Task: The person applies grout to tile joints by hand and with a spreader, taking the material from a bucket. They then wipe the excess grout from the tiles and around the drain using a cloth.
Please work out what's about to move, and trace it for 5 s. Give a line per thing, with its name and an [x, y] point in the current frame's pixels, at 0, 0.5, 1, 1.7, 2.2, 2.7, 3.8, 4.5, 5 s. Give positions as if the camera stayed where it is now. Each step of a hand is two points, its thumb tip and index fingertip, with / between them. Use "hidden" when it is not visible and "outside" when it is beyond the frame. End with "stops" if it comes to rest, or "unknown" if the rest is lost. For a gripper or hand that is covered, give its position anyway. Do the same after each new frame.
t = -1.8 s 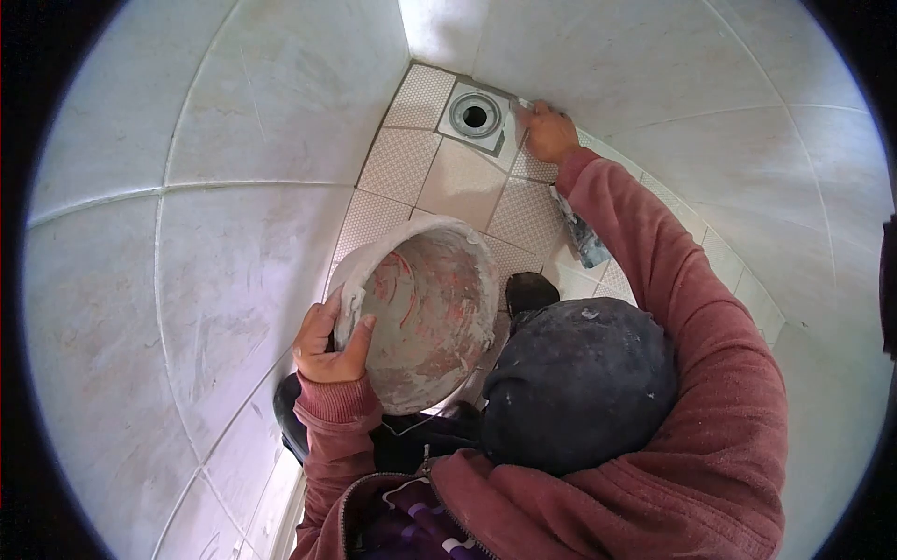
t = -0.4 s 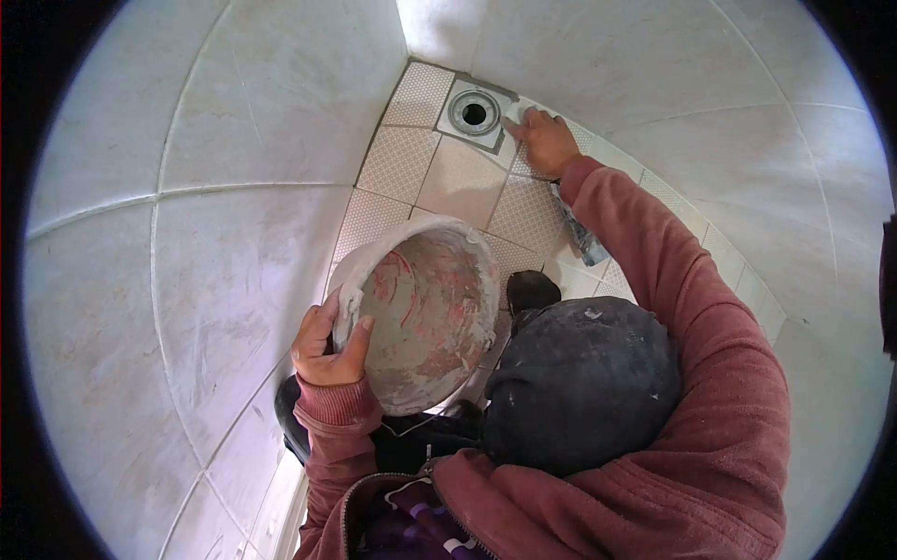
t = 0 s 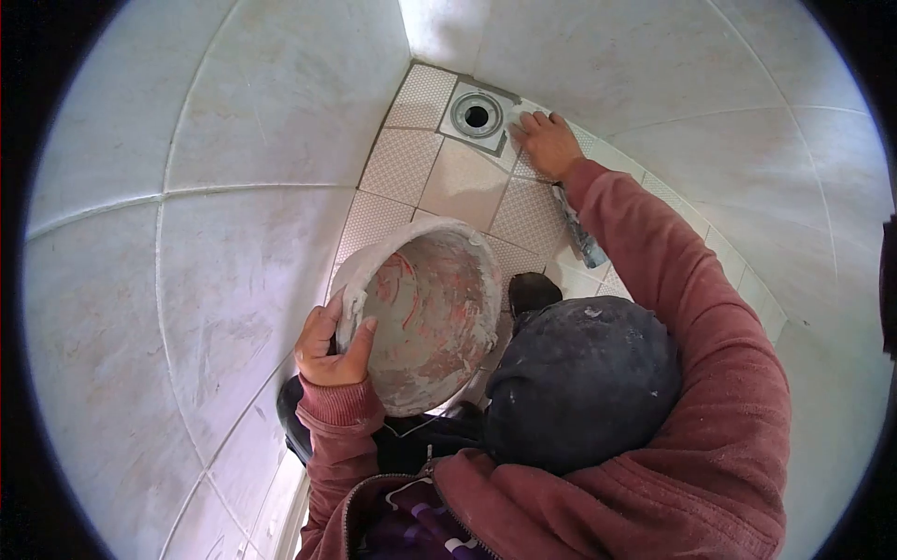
grout-coated plastic bucket: [419, 315] [417, 315] [418, 316] [423, 253] [424, 256] [425, 251] [419, 245] stops
left hand: [366, 326]/[345, 289] [366, 325]/[344, 289] [365, 323]/[342, 288] [369, 263]/[343, 238] [384, 271]/[357, 242] [379, 273]/[353, 239] [360, 268]/[336, 236] stops
right hand: [530, 139]/[516, 125] [527, 152]/[508, 129] [533, 148]/[515, 128] [460, 259]/[437, 240] [434, 276]/[418, 267] [432, 279]/[433, 288] [537, 127]/[529, 114] [538, 131]/[521, 108] [539, 138]/[530, 110]

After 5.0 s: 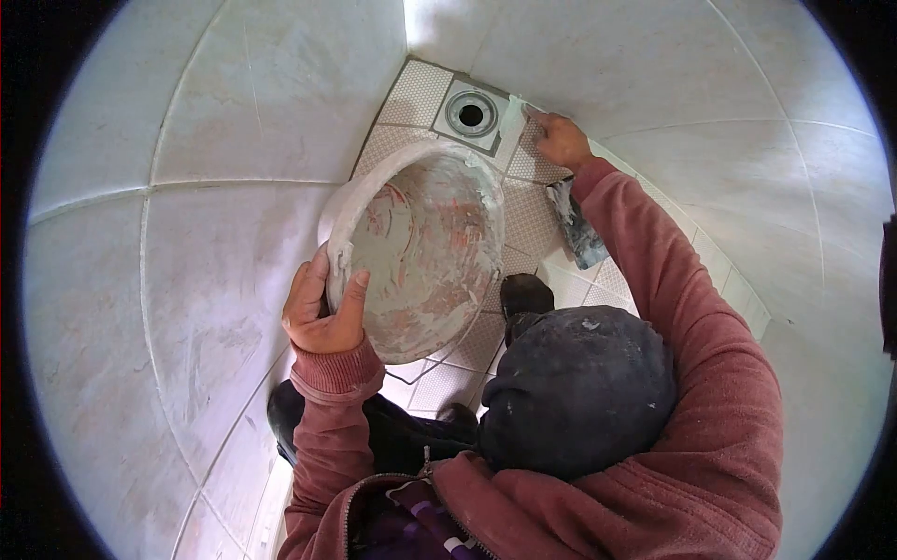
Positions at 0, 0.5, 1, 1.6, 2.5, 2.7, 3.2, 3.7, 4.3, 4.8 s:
right hand: [534, 137]/[526, 109] [535, 132]/[521, 111] [534, 134]/[521, 114] [539, 129]/[519, 105] [529, 142]/[506, 113] [535, 134]/[513, 107] [525, 160]/[505, 139] [521, 160]/[504, 139] [540, 145]/[522, 129] [428, 257]/[406, 234]

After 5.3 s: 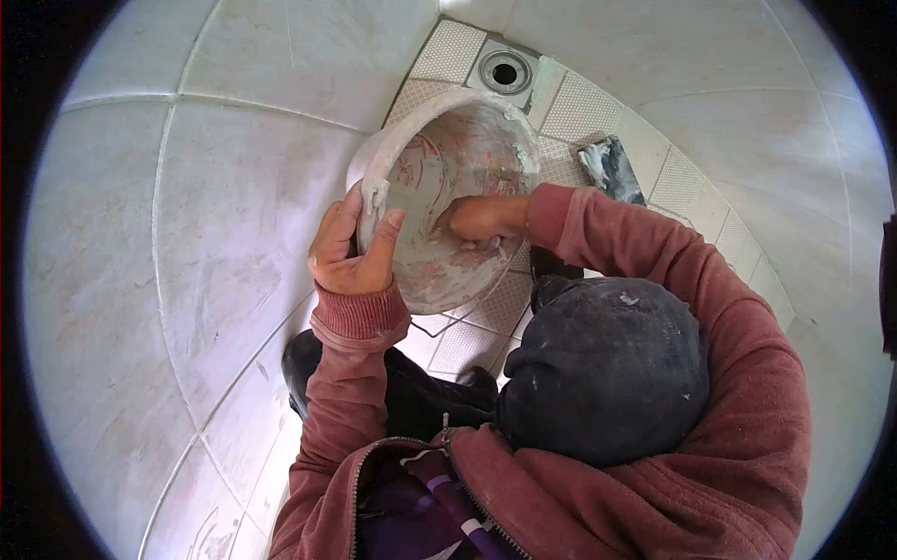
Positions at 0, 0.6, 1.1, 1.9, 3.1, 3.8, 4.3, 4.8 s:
left hand: [394, 216]/[367, 181] [391, 215]/[366, 180] [371, 211]/[348, 179] stops
right hand: [454, 242]/[459, 241] [459, 239]/[452, 246] [545, 128]/[534, 103] [549, 131]/[535, 109] [563, 124]/[541, 102] [566, 122]/[544, 102] [556, 130]/[533, 107] [565, 114]/[543, 96]

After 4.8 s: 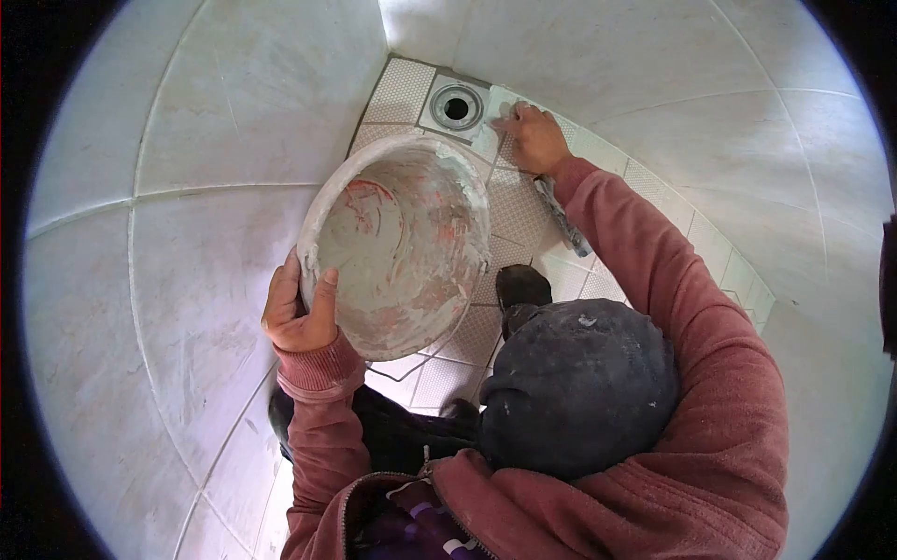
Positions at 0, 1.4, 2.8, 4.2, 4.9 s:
grout-coated plastic bucket: [394, 245] [394, 246] [399, 275] stops
left hand: [326, 273]/[303, 246] [328, 272]/[302, 243] [337, 311]/[312, 283] stops
right hand: [515, 143]/[492, 127] [501, 138]/[487, 119] [484, 169]/[473, 147] [475, 153]/[459, 135] [489, 167]/[475, 148]

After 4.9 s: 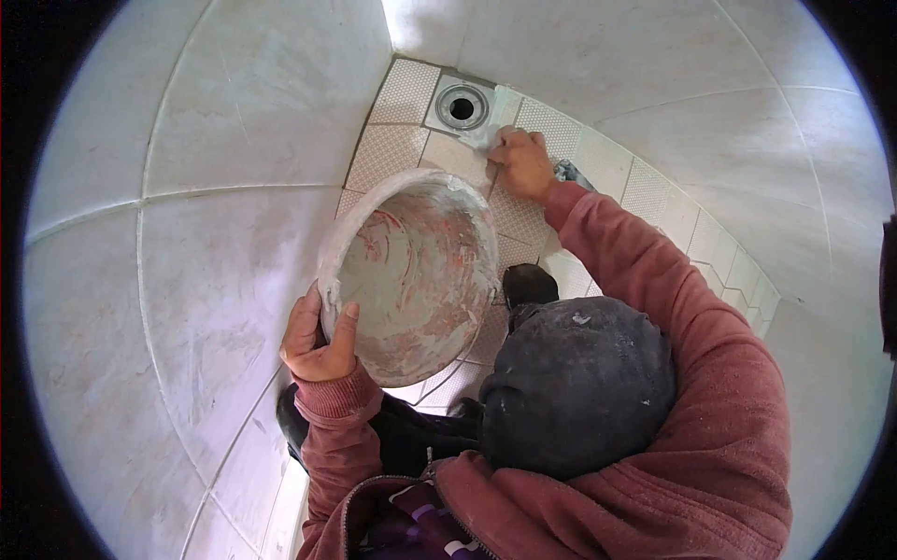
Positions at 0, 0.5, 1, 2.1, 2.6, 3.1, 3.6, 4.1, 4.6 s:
grout-coated plastic bucket: [408, 276] [410, 276] [408, 275] [406, 274] [408, 275] [416, 279] [413, 283] [407, 298] [391, 330]
left hand: [349, 307]/[322, 279] [349, 307]/[322, 278] [347, 305]/[322, 279] [346, 304]/[320, 274] [346, 302]/[322, 273] [351, 298]/[328, 272] [353, 283]/[329, 257] [352, 301]/[325, 276] [332, 353]/[311, 325]
right hand: [496, 168]/[482, 149] [477, 168]/[472, 144] [477, 163]/[461, 142] [515, 142]/[499, 122] [512, 148]/[493, 126] [487, 163]/[474, 146] [414, 294]/[391, 277] [418, 310]/[414, 313] [476, 154]/[463, 135]

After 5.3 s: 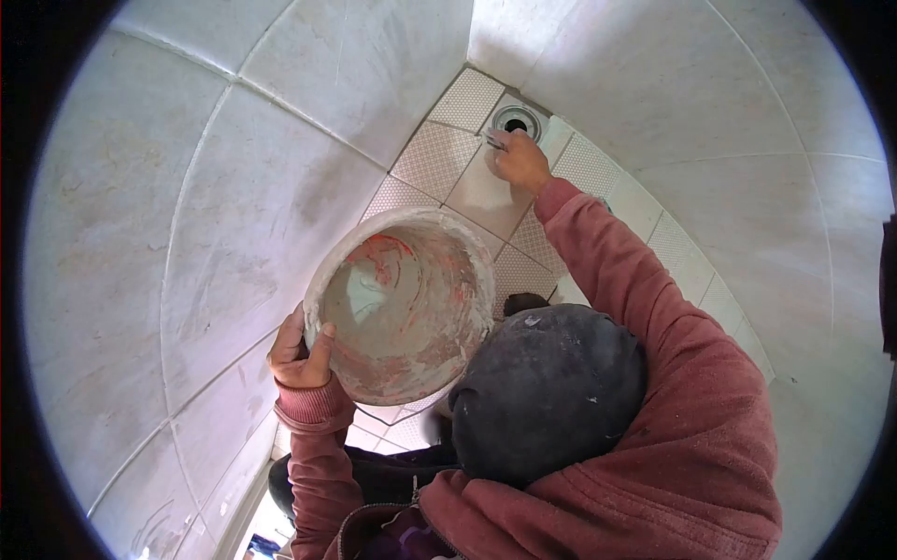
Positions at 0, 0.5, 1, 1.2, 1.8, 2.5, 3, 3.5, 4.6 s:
right hand: [493, 154]/[487, 136] [483, 162]/[480, 149] [485, 153]/[480, 138] [484, 155]/[479, 140] [492, 154]/[485, 138] [493, 161]/[480, 142] [507, 159]/[495, 142] [505, 153]/[490, 136] [508, 167]/[500, 152]

